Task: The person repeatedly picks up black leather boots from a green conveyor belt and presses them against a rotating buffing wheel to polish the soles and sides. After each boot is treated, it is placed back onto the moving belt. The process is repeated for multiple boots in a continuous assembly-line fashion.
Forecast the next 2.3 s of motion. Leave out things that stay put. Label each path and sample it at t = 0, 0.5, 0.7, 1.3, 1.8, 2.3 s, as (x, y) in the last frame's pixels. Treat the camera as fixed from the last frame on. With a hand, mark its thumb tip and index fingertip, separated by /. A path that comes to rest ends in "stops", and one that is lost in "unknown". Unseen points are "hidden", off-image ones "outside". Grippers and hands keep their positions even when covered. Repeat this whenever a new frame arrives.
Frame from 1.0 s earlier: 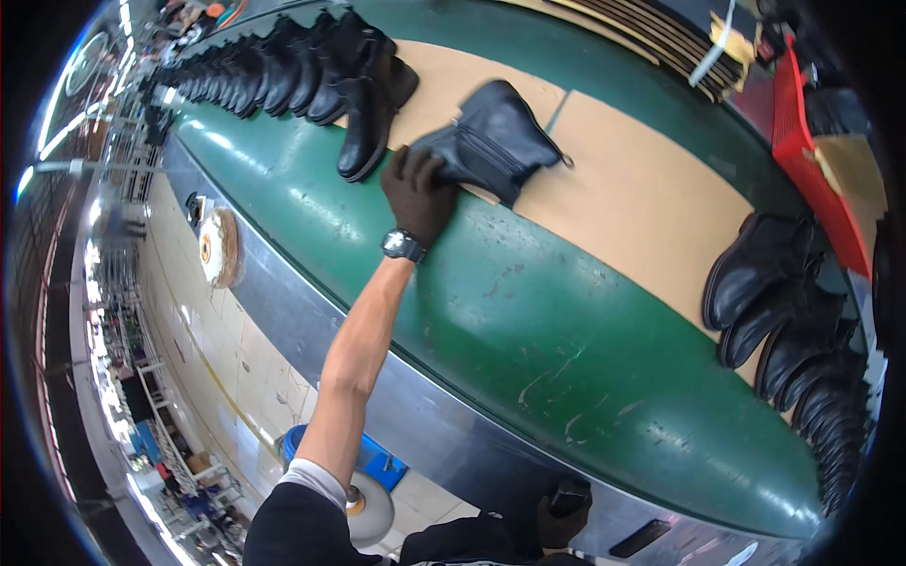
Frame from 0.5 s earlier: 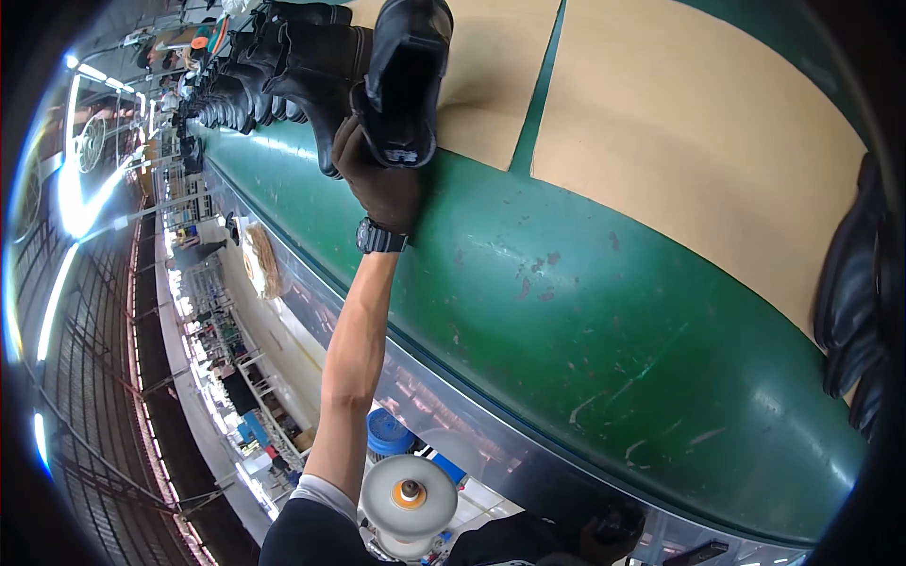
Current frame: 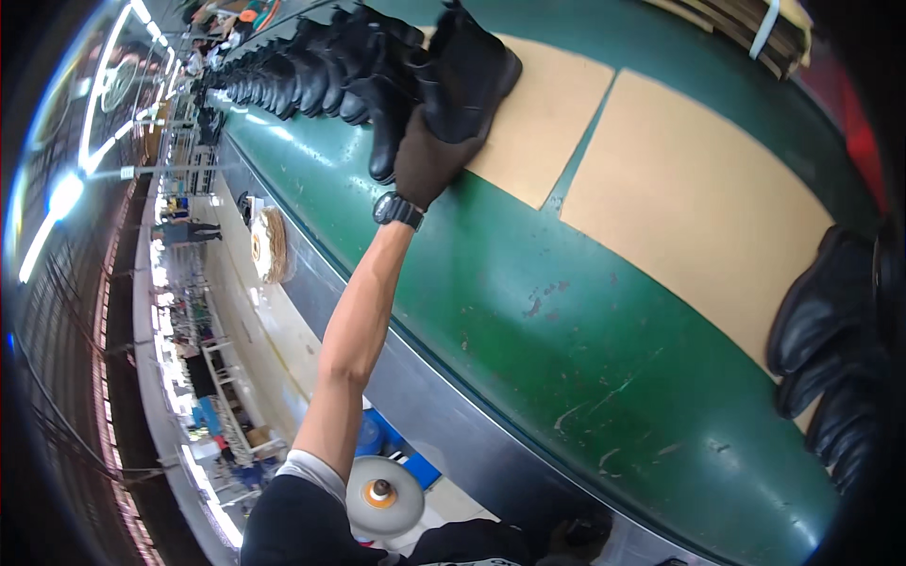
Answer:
black leather ankle boot: (464, 82) (497, 117) (498, 126) (498, 126) (606, 155) (697, 215)
black leather ankle boot: (388, 105) (388, 105) (383, 87) (442, 136) (532, 141) (621, 193)
left hand: (477, 139)/(425, 109) (516, 140)/(478, 117) (415, 83)/(359, 59) (441, 87)/(480, 63) (573, 95)/(583, 83) (703, 268)/(663, 189)
right hand: (563, 523)/(605, 511) (600, 515)/(639, 511) (599, 514)/(637, 514) (593, 511)/(630, 518) stops

